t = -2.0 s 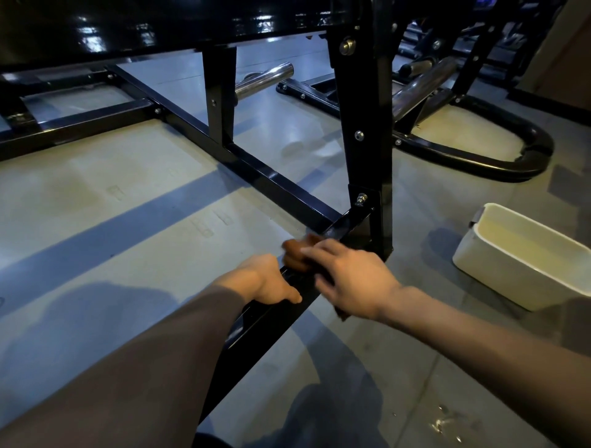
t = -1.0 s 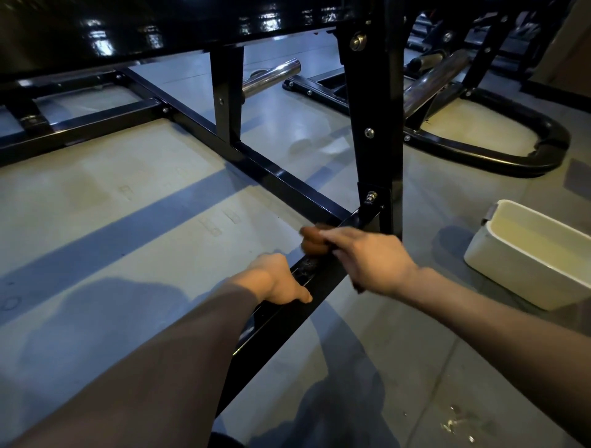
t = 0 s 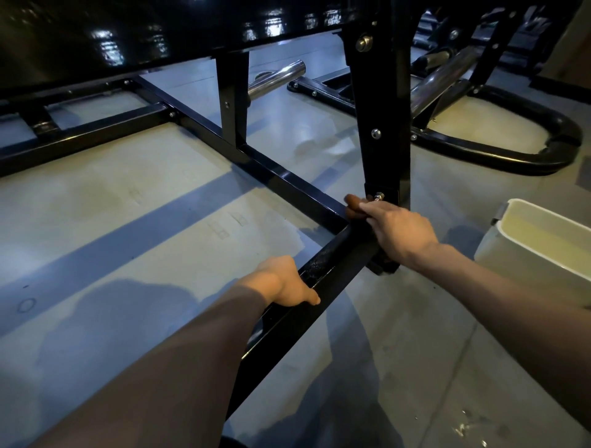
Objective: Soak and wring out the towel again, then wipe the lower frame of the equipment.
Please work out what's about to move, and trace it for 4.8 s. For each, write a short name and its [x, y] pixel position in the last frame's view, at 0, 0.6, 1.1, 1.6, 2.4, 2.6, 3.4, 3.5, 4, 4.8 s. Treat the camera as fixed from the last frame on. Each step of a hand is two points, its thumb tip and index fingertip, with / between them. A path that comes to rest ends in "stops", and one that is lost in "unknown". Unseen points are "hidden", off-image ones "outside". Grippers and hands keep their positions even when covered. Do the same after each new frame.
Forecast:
brown towel: [358, 209] [338, 226] [345, 220] [315, 252] [295, 268] [327, 236] [309, 256] [309, 255] [298, 273] [324, 248]
left hand: [319, 296]/[291, 287] [319, 296]/[290, 286] [320, 296]/[290, 284] [306, 319]/[282, 297] [309, 314]/[288, 295] [306, 315]/[280, 298] [303, 316]/[276, 300] [302, 314]/[273, 300] [301, 314]/[276, 305] [302, 314]/[269, 302]
right hand: [369, 216]/[358, 198] [366, 239]/[342, 217] [373, 240]/[347, 215] [343, 277]/[320, 244] [319, 298]/[301, 263] [346, 262]/[328, 231] [342, 285]/[310, 247] [335, 283]/[310, 247] [325, 288]/[300, 261] [342, 262]/[323, 239]

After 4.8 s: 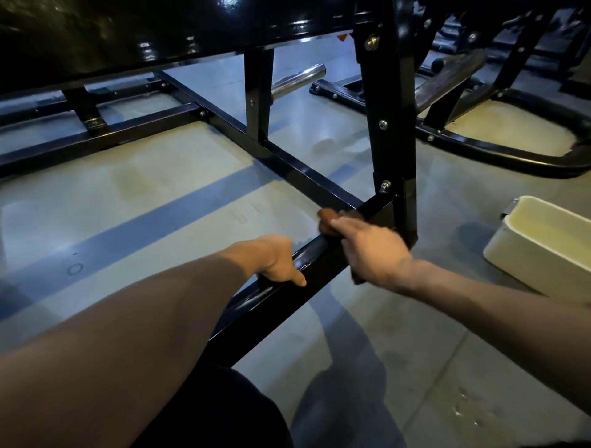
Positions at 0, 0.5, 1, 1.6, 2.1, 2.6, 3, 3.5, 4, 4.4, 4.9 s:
brown towel: [330, 223] [297, 235] [304, 241] [338, 217] [342, 211] [335, 220] [313, 237] [303, 239] [321, 228] [370, 203] [369, 207]
left hand: [308, 279]/[280, 268] [311, 283]/[292, 261] [308, 279]/[289, 271] [310, 281]/[285, 270] [309, 279]/[287, 271] [309, 280]/[286, 269] [310, 280]/[285, 269] [309, 282]/[281, 270] [309, 280]/[283, 268] stops
right hand: [345, 235]/[329, 215] [315, 251]/[291, 232] [324, 243]/[303, 228] [353, 227]/[333, 208] [357, 223]/[338, 204] [349, 235]/[333, 214] [336, 246]/[316, 225] [325, 248]/[307, 227] [343, 239]/[330, 217] [383, 218]/[377, 198] [381, 225]/[375, 203]

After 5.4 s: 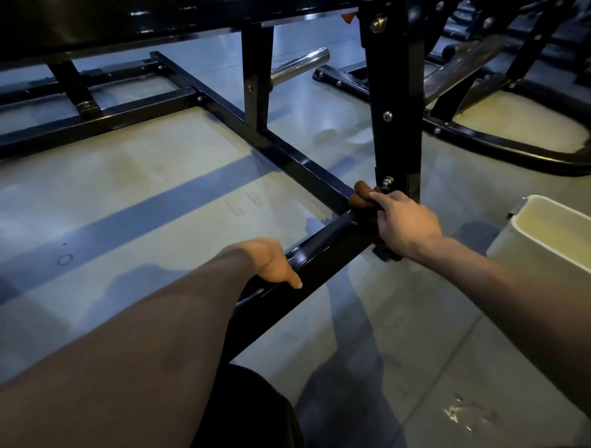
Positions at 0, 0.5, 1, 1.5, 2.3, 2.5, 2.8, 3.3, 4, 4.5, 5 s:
brown towel: [363, 197] [356, 193] [349, 199] [354, 200] [345, 200] [290, 241] [365, 194] [345, 205] [300, 239] [295, 240] [284, 244]
left hand: [302, 283]/[274, 270] [303, 283]/[274, 270] [303, 283]/[274, 271] [303, 283]/[272, 271] [303, 284]/[271, 274] [305, 284]/[285, 272] [304, 285]/[271, 275] [305, 284]/[271, 272] [300, 279]/[275, 264] [285, 304]/[254, 287] [277, 304]/[254, 288]
right hand: [378, 212]/[367, 190] [367, 203]/[355, 187] [363, 209]/[347, 190] [367, 215]/[352, 196] [362, 210]/[350, 191] [306, 263]/[293, 239] [378, 208]/[371, 191] [355, 219]/[350, 200] [322, 254]/[310, 231] [311, 256]/[306, 232] [303, 257]/[294, 234]

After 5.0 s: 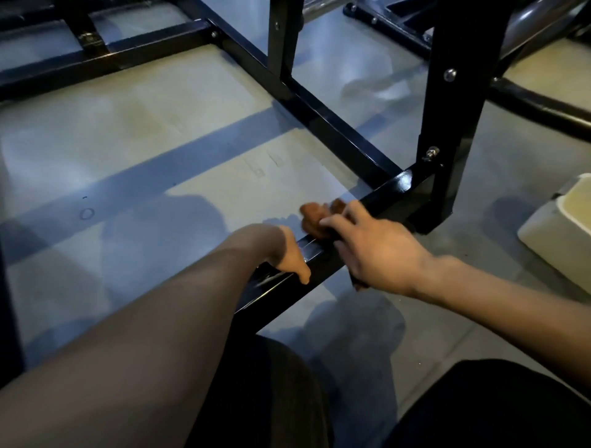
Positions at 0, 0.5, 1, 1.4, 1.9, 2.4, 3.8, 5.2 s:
brown towel: [319, 220] [338, 209] [383, 191] [350, 176] [361, 187] [368, 165] [328, 179] [365, 192]
left hand: [309, 281]/[283, 261] [322, 276]/[292, 262] [347, 225]/[310, 224] [346, 145]/[349, 162] [353, 165]/[357, 170] [363, 170]/[373, 161] [327, 164]/[335, 167] [321, 272]/[299, 257]
right hand: [339, 236]/[330, 210] [355, 229]/[347, 205] [394, 180]/[387, 172] [364, 158]/[362, 137] [368, 158]/[357, 164] [359, 170]/[357, 144] [341, 177]/[348, 156] [371, 206]/[364, 183]

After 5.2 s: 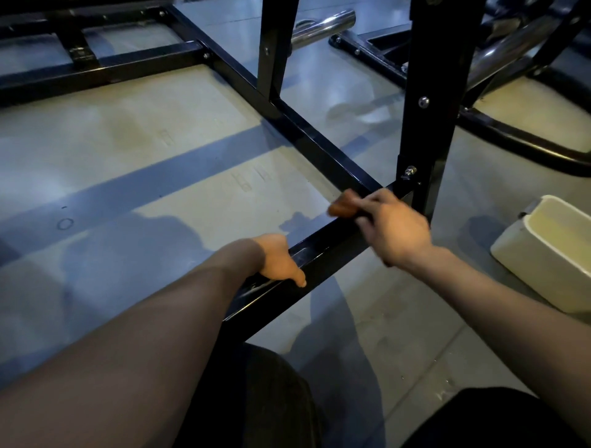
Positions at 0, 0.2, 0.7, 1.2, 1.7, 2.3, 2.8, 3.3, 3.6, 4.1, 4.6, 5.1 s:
brown towel: [348, 206] [332, 215] [316, 222] [327, 224] [350, 203] [394, 177] [384, 185] [379, 187] [361, 201] [311, 231] [287, 244] [250, 266]
left hand: [306, 283]/[285, 269] [307, 284]/[284, 269] [329, 262]/[313, 251] [331, 256]/[314, 248] [335, 255]/[312, 253] [336, 255]/[312, 245] [334, 254]/[312, 248] [340, 252]/[316, 251] [340, 253]/[315, 254] [295, 293]/[271, 255] [279, 299]/[261, 278] [226, 342]/[185, 333]
right hand: [354, 219]/[347, 197] [341, 223]/[343, 202] [329, 224]/[328, 210] [334, 233]/[330, 209] [371, 212]/[359, 191] [407, 188]/[406, 176] [399, 202]/[399, 187] [400, 206]/[392, 191] [387, 212]/[376, 200] [332, 246]/[323, 227] [301, 260]/[297, 238] [271, 281]/[268, 260]

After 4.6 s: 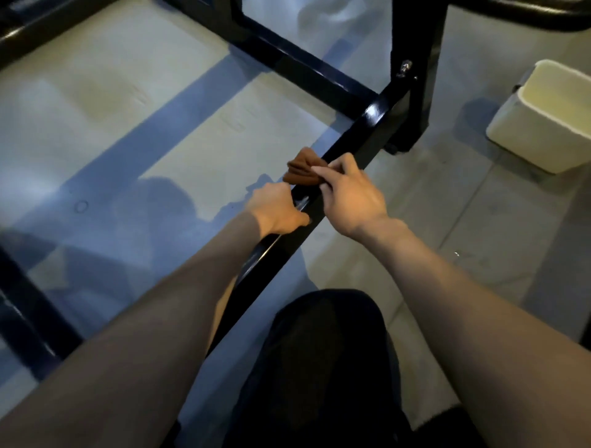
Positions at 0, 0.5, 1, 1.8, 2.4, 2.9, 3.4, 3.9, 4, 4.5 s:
brown towel: [306, 169] [279, 196] [268, 217] [267, 216] [256, 238] [262, 222] [282, 198] [288, 192] [278, 202] [283, 200]
left hand: [310, 219]/[288, 206] [279, 261]/[240, 265] [270, 264]/[235, 266] [271, 264]/[236, 267] [271, 264]/[236, 268] [269, 264]/[234, 263] [270, 265]/[236, 259] [235, 317]/[201, 299] [235, 317]/[198, 300] [236, 316]/[194, 305]
right hand: [322, 180]/[312, 161] [302, 203]/[293, 187] [295, 228]/[278, 207] [292, 226]/[275, 204] [283, 246]/[259, 226] [288, 234]/[266, 215] [300, 212]/[289, 192] [303, 208]/[292, 187] [296, 218]/[286, 197] [297, 219]/[291, 201]

